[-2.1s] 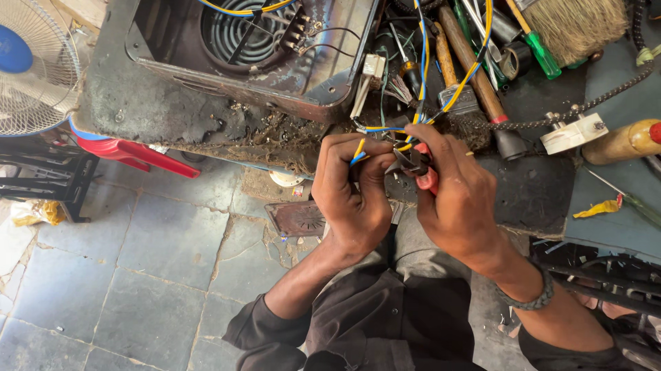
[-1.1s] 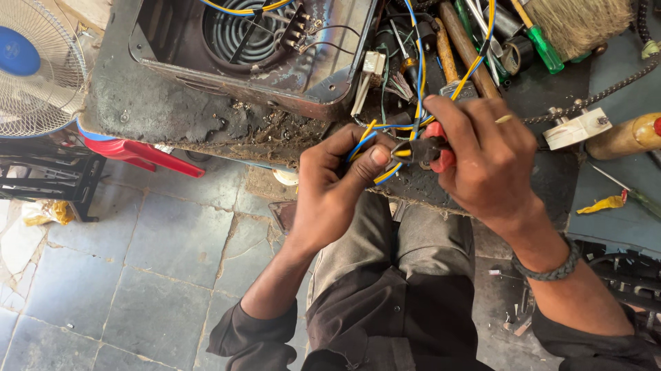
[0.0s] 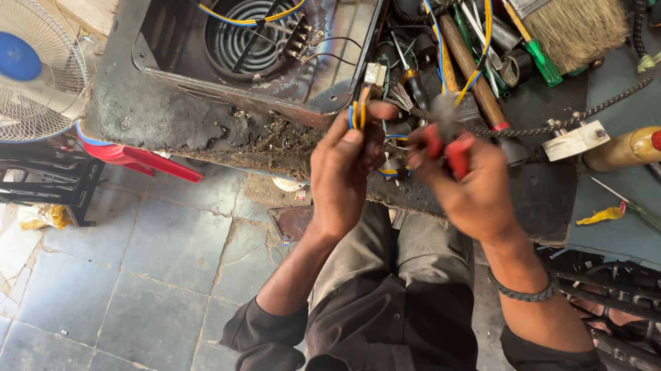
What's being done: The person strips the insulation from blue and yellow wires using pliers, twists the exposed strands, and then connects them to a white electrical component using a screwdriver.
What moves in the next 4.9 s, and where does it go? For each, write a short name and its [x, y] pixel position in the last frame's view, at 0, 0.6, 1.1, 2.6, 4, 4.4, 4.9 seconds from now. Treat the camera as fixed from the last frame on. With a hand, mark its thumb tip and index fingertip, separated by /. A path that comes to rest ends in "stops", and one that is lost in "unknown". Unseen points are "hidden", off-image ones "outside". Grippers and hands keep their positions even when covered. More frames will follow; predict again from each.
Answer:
red-handled cutting pliers: [447, 139] [425, 182] [407, 174] [439, 157] [446, 177] stops
blue and yellow wires: [359, 117] [352, 160] [364, 155] [411, 167] [409, 167] [407, 175] [413, 169]
left hand: [354, 134]/[384, 112] [270, 108]/[293, 77] [334, 108]/[325, 66] [398, 165]/[393, 171] [402, 183]/[397, 187] [410, 178]/[398, 174] [401, 188]/[397, 185]
right hand: [415, 156]/[415, 136] [395, 176]/[405, 170] [412, 172]/[416, 156] [436, 147]/[435, 103] [435, 151]/[443, 118] [444, 162]/[441, 115] [442, 171]/[437, 128]

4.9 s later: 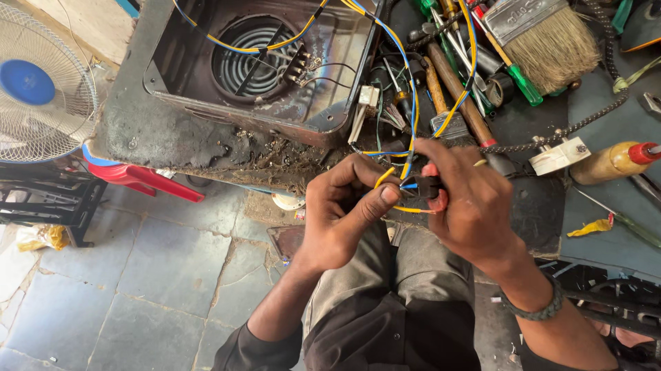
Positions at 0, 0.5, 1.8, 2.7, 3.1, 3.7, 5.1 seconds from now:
red-handled cutting pliers: [432, 189] [430, 201] [432, 187] [430, 191] [430, 196] [422, 212] [428, 194]
blue and yellow wires: [401, 177] [390, 188] [404, 181] [395, 188] [404, 185] [401, 200] [390, 179]
left hand: [390, 195]/[386, 193] [388, 193]/[381, 199] [394, 195]/[392, 190] [396, 203]/[388, 198] [398, 207]/[389, 207] [388, 217]/[382, 218] [399, 212]/[389, 201]
right hand: [428, 180]/[421, 140] [421, 205]/[407, 197] [427, 169]/[426, 145] [422, 182]/[420, 138] [417, 200]/[407, 166] [410, 227]/[393, 200] [410, 178]/[415, 143]

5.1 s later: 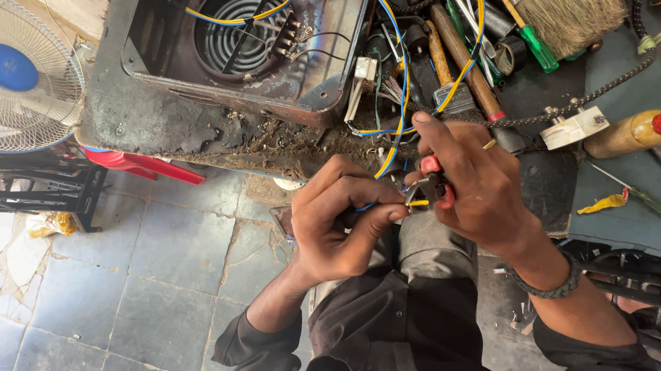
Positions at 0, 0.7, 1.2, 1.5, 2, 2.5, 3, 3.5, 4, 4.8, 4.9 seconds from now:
red-handled cutting pliers: [434, 184] [438, 160] [434, 155] [433, 172] [440, 179] [448, 173] [461, 166] [582, 111] [458, 71] [446, 63] [446, 63]
blue and yellow wires: [390, 170] [408, 173] [401, 175] [395, 191] [398, 183] [401, 191] [399, 187] [380, 212] [371, 187] [390, 187] [387, 186]
left hand: [401, 207]/[390, 195] [394, 190]/[388, 185] [383, 196]/[379, 189] [381, 208]/[378, 199] [394, 226]/[398, 220] [399, 203]/[387, 195] [400, 205]/[385, 201] [349, 193]/[347, 197] [334, 171]/[331, 159] [378, 195]/[376, 189] [373, 195]/[370, 191]
right hand: [414, 166]/[420, 127] [429, 152]/[432, 116] [408, 155]/[414, 119] [408, 155]/[416, 117] [396, 156]/[418, 144] [425, 170]/[437, 136] [434, 151]/[452, 117] [457, 137]/[465, 123] [448, 93]/[479, 56] [417, 196]/[421, 188] [421, 200]/[419, 202]

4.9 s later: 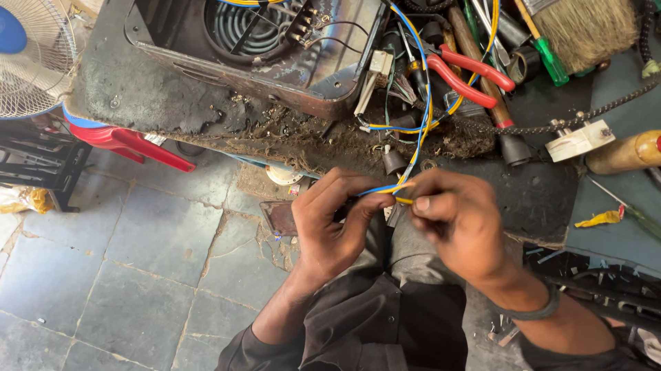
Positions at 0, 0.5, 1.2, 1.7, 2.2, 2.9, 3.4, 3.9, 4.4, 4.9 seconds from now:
blue and yellow wires: [398, 189] [397, 192] [396, 192] [398, 202] [399, 210] [430, 128] [448, 89] [454, 68] [453, 77] [449, 78]
left hand: [383, 196]/[380, 192] [383, 197]/[381, 193] [381, 192]/[379, 189] [380, 195]/[381, 194] [390, 204]/[389, 213] [421, 127]/[423, 123] [438, 83]/[433, 79] [439, 68]/[432, 72] [442, 72]/[442, 64] [438, 72]/[435, 70]
right hand: [431, 205]/[427, 207] [416, 206]/[431, 190] [425, 225]/[431, 209] [420, 216]/[428, 203] [421, 207]/[424, 198] [453, 134]/[439, 134] [472, 84]/[463, 90] [483, 66]/[487, 51] [463, 82]/[462, 74] [460, 78]/[471, 66]

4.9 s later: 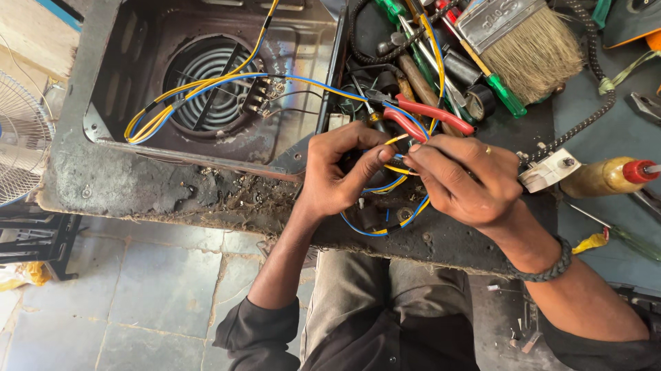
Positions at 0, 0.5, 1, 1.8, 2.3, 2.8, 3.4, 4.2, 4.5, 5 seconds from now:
blue and yellow wires: [399, 157] [401, 158] [404, 162] [407, 171] [413, 169] [408, 172] [407, 170] [403, 159] [410, 173] [380, 180]
white three-pin plug: [548, 171] [548, 171] [548, 171] [548, 171] [548, 171] [548, 171] [548, 171] [548, 171] [546, 177] [492, 221]
left hand: [388, 151]/[386, 146] [387, 158]/[387, 149] [390, 160]/[390, 151] [393, 172]/[394, 163] [393, 172]/[398, 158] [394, 171]/[399, 158] [391, 169]/[394, 158] [385, 150]/[389, 136] [365, 156]/[398, 114] [443, 276]/[429, 190]
right hand: [410, 155]/[416, 149] [429, 151]/[429, 145] [428, 153]/[426, 154] [431, 154]/[438, 151] [432, 153]/[436, 154] [429, 158]/[422, 161] [438, 152]/[441, 163] [485, 167]/[485, 181] [537, 197]/[571, 169] [490, 242]/[541, 217]

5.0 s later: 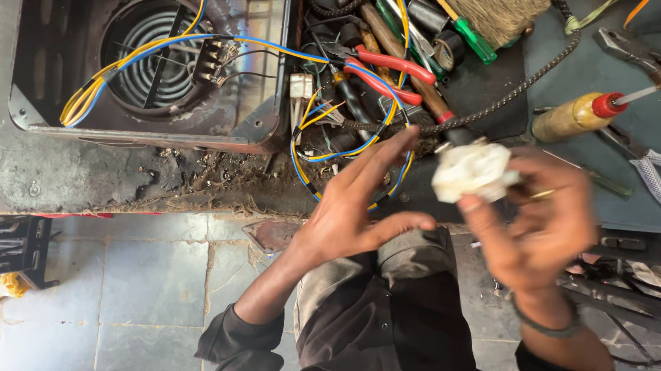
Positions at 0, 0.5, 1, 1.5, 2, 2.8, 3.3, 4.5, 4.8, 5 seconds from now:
white three-pin plug: [472, 172] [401, 189] [396, 169] [389, 170] [391, 171] [391, 171] [385, 168] [384, 164] stops
thin dark green screwdriver: [593, 175] [593, 175] [602, 183] [570, 200] [483, 245] hidden hidden hidden hidden hidden
green screwdriver with yellow shaft: [474, 40] [474, 40] [474, 40] [474, 40] [474, 40] [474, 40] [474, 40] [484, 31] [470, 33] [500, 42]
left hand: [421, 230]/[401, 141] [395, 213]/[402, 167] [392, 195]/[399, 139] [389, 193]/[392, 141] [393, 190]/[393, 139] [395, 192]/[393, 136] [390, 184]/[384, 134] [388, 183]/[381, 131] [389, 182]/[379, 130] [387, 182]/[377, 123]
right hand: [468, 190]/[519, 157] [595, 185]/[608, 176] [599, 188]/[606, 180] [572, 203]/[575, 202] [473, 255]/[462, 236] [464, 305]/[455, 296] [500, 213]/[497, 191] [454, 82]/[462, 62] [457, 72]/[468, 58] [511, 69]/[523, 52]

